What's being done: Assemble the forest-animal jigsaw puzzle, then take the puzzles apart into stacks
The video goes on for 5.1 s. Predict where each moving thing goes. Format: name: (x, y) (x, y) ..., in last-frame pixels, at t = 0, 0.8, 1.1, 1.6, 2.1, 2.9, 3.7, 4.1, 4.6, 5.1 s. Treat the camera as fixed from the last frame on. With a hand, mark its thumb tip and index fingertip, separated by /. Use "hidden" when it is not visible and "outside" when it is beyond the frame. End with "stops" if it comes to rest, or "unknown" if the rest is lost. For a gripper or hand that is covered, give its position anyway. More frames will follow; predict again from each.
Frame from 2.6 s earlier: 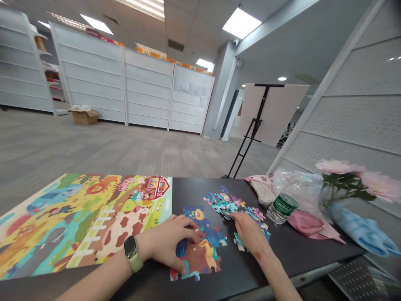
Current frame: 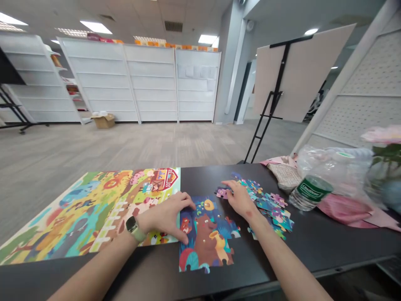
left hand: (188, 247)/(195, 212) (186, 237)/(198, 209) (185, 238)/(197, 210) (188, 242)/(198, 210) (188, 242)/(199, 210) (188, 244)/(199, 210) (188, 245)/(198, 210) (188, 242)/(199, 211) stops
right hand: (231, 190)/(221, 184) (231, 191)/(228, 186) (231, 185)/(225, 184) (244, 189)/(241, 183) (238, 184)/(235, 178) (250, 180)/(244, 179) (285, 194)/(288, 187) (285, 232)/(283, 223) (312, 221)/(313, 220) (284, 231)/(289, 230)

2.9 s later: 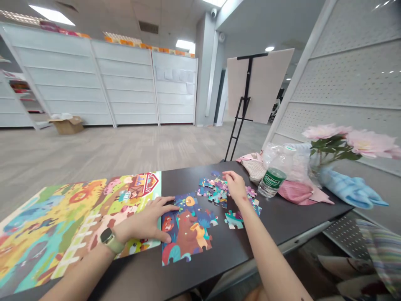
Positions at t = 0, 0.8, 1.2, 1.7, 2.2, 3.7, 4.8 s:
right hand: (225, 176)/(221, 176) (253, 185)/(256, 180) (255, 218)/(254, 211) (273, 205)/(275, 204) (254, 217)/(258, 215) (260, 209)/(260, 200) (259, 209)/(258, 206)

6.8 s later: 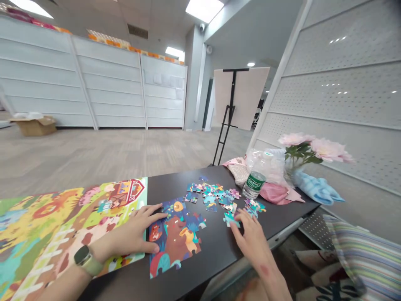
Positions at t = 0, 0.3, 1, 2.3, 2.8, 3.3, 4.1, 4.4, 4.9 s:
dark blue corner puzzle piece: (203, 179) (203, 179) (203, 179) (203, 179) (198, 177) (156, 199) (158, 206) (164, 202) (164, 202)
left hand: (156, 250)/(168, 216) (156, 253)/(168, 216) (157, 251)/(168, 216) (154, 253)/(169, 215) (160, 251)/(168, 214) (154, 206)/(158, 194) (155, 210)/(160, 206) (154, 209)/(160, 208) (173, 237)/(165, 207)
right hand: (231, 223)/(230, 221) (199, 202)/(201, 185) (203, 187)/(200, 179) (211, 182)/(207, 177) (199, 178)/(200, 174) (163, 199)/(162, 197) (163, 201)/(161, 201) (178, 185)/(173, 188) (211, 173)/(206, 172)

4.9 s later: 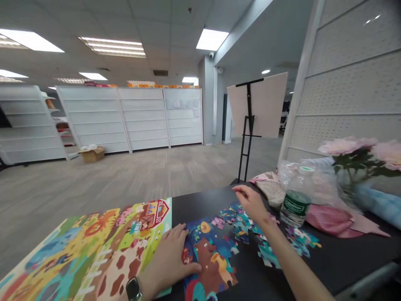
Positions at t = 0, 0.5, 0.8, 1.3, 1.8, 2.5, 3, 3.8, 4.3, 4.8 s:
dark blue edge puzzle piece: hidden hidden hidden (237, 206) (229, 212) (207, 222) (211, 221) (211, 221) (212, 219) hidden
left hand: (200, 273)/(190, 234) (192, 271)/(186, 236) (192, 270)/(186, 236) (193, 270)/(186, 236) (192, 270)/(187, 235) (192, 274)/(186, 234) (192, 272)/(186, 233) stops
right hand: (236, 195)/(230, 193) (226, 218)/(225, 216) (239, 210)/(232, 207) (239, 210)/(233, 205) (227, 211)/(224, 208) (210, 223)/(208, 218) (213, 220)/(209, 217) (212, 221)/(209, 218) (212, 219)/(210, 217) (247, 200)/(243, 195)

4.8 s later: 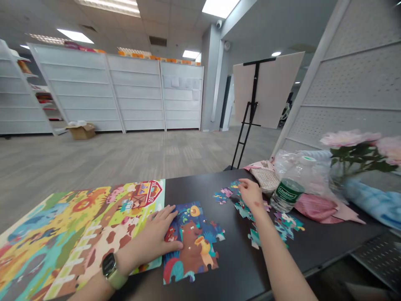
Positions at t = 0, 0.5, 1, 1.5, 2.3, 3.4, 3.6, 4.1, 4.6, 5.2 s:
blue and orange patterned puzzle piece: hidden hidden hidden hidden (256, 212) (215, 214) (213, 215) hidden hidden hidden
left hand: (184, 245)/(180, 214) (183, 244)/(179, 214) (181, 245)/(179, 214) (182, 245)/(179, 214) (182, 247)/(179, 214) (183, 247)/(179, 213) (182, 247)/(179, 214) (187, 236)/(192, 224) (239, 241)/(242, 232) (239, 232)/(235, 219)
right hand: (242, 185)/(238, 181) (248, 219)/(246, 210) (262, 215)/(262, 213) (257, 253)/(252, 237) (256, 218)/(254, 209) (211, 217)/(209, 217) (211, 216)/(210, 216) (242, 236)/(235, 226) (296, 250)/(317, 235) (332, 267)/(333, 252)

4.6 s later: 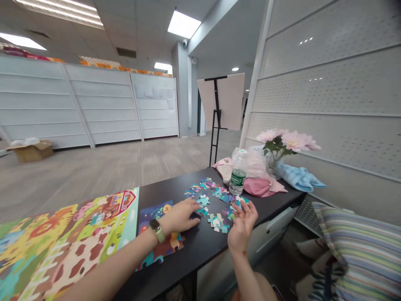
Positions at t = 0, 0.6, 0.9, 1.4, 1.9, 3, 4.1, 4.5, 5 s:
left hand: (199, 221)/(203, 214) (201, 216)/(199, 206) (200, 216)/(200, 206) (186, 187)/(189, 185) (187, 191)/(188, 188) (195, 205)/(200, 198) (190, 202)/(197, 201) stops
right hand: (236, 216)/(249, 202) (256, 220)/(259, 211) (230, 224)/(230, 223) (224, 220)/(225, 211) (202, 212)/(201, 210) (223, 201)/(224, 197) (201, 218)/(203, 219) (201, 220)/(205, 210) (204, 225)/(203, 216)

